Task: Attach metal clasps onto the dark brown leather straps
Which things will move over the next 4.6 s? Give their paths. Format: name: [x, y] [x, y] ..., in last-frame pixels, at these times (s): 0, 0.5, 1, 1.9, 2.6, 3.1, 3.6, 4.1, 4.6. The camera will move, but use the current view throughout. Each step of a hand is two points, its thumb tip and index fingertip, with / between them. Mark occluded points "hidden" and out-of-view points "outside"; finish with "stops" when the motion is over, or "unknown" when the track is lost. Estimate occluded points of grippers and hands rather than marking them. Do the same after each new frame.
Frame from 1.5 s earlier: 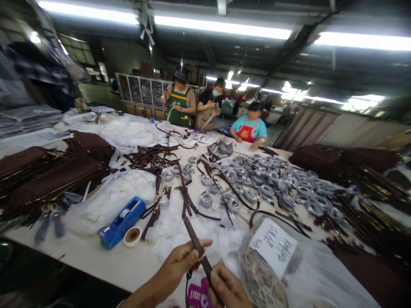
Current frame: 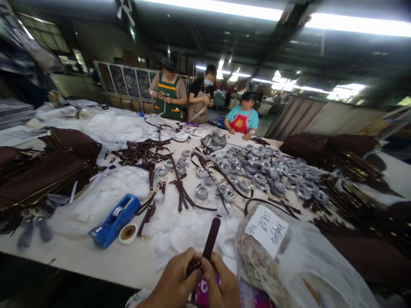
long dark brown leather strap: [208, 248] [209, 246] [210, 244] [207, 245] [192, 265] [186, 271] [179, 281] [192, 280] [192, 289]
short brown buckle strap with metal clasp: [194, 268] [193, 270] [191, 264] [187, 270] [184, 291] [188, 283] [181, 269] [180, 281] hidden
left hand: [204, 271]/[204, 273] [197, 266]/[197, 270] [196, 263]/[196, 262] [192, 266]/[193, 264] [199, 273]/[204, 272] [194, 302]/[199, 278] [195, 284]/[195, 274] [193, 292]/[193, 281] [196, 307]/[194, 287]
right hand: [205, 261]/[198, 258] [206, 250]/[202, 253] [206, 248]/[203, 249] [198, 252]/[196, 256] [212, 268]/[205, 257] [214, 272]/[213, 287] [192, 267]/[187, 272] [205, 273]/[214, 282] [202, 283]/[210, 295]

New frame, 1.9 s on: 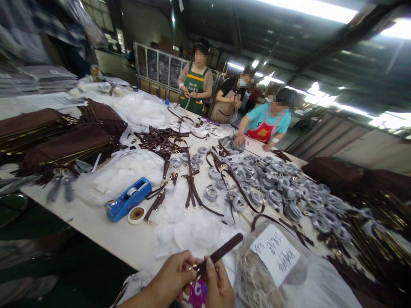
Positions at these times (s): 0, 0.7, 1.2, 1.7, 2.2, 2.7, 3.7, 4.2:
long dark brown leather strap: [217, 255] [201, 272] [193, 275] [189, 286] [197, 287] [194, 295] [190, 297] [186, 295]
short brown buckle strap with metal clasp: [193, 274] [190, 297] [195, 291] [190, 273] [184, 283] hidden hidden hidden
left hand: [198, 272]/[199, 269] [209, 285]/[212, 283] outside/[207, 288] [204, 295]/[203, 283] [196, 300]/[197, 287] outside/[196, 293] outside/[195, 294] outside/[191, 295]
right hand: [209, 260]/[204, 262] [221, 281]/[212, 266] [221, 286]/[215, 300] [205, 277]/[199, 280] [212, 284]/[219, 296] [205, 292]/[211, 306] [200, 297]/outside [191, 294]/outside

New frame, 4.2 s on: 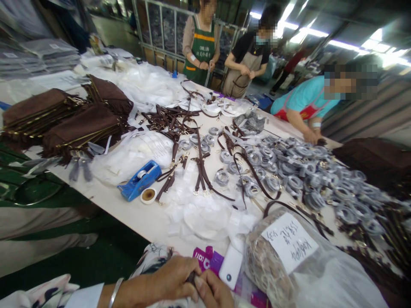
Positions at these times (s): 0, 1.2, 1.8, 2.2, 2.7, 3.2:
long dark brown leather strap: [193, 278] [201, 274] [200, 277] [198, 262] [203, 258] [197, 264]
left hand: [199, 302]/[198, 278] [192, 276]/[193, 268] [185, 269]/[178, 264] [193, 266]/[193, 255] [200, 271]/[202, 261] [194, 276]/[197, 261]
right hand: [197, 280]/[201, 296] [200, 284]/[198, 264] [203, 289]/[204, 278] [202, 274]/[199, 260] [208, 270]/[205, 254] [206, 278]/[200, 262]

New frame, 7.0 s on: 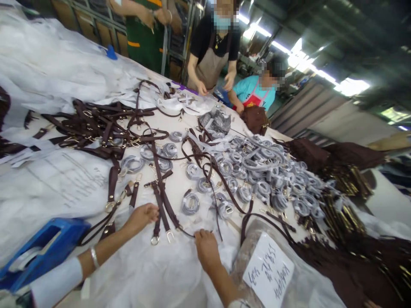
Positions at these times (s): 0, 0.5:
dark brown straps with gold clasps: [161, 205] [164, 214]
right hand: [199, 241]/[196, 240] [177, 245]/[176, 245]

